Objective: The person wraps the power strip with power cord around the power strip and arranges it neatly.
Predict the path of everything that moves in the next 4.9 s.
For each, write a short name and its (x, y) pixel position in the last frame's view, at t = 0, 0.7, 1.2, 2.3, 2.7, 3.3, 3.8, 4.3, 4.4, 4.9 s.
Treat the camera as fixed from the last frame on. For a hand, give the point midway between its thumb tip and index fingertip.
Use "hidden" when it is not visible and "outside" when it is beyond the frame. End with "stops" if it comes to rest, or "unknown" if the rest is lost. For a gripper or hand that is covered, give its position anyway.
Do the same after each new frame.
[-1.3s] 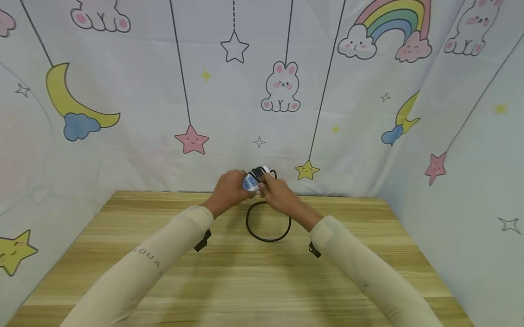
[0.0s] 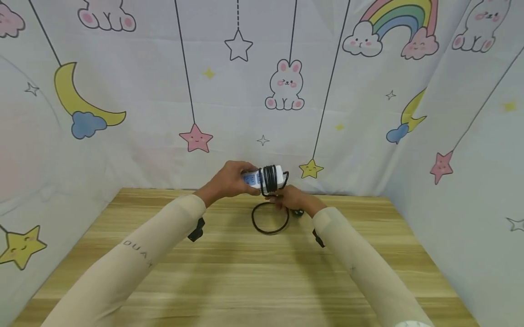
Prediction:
white power strip with black cord: (265, 179) (268, 195) (266, 200) (255, 182) (250, 174) (247, 167) (249, 168) (255, 199) (257, 201) (260, 203)
left hand: (254, 182) (256, 196) (255, 200) (247, 186) (240, 179) (237, 173) (239, 175) (244, 199) (244, 202) (247, 203)
right hand: (266, 199) (275, 186) (266, 183) (253, 175) (252, 179) (259, 189) (262, 199) unknown

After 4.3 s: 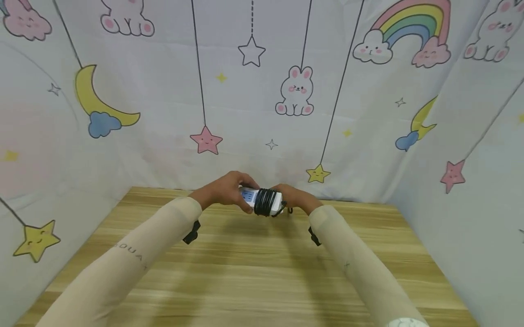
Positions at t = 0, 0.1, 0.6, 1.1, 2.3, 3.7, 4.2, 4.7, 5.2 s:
white power strip with black cord: (263, 202) (264, 203) (268, 206) (266, 195) (264, 173) (264, 211) (266, 211) (268, 206) (269, 199)
left hand: (252, 201) (252, 204) (254, 205) (253, 197) (251, 180) (254, 207) (260, 206) (263, 203) (261, 195)

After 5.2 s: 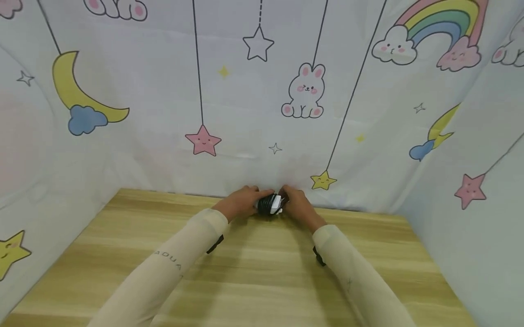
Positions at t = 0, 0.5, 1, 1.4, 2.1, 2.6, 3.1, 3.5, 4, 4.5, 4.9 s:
left hand: (261, 201) (260, 203) (260, 198) (258, 199) (256, 207) (257, 206) (257, 211) (259, 210) stops

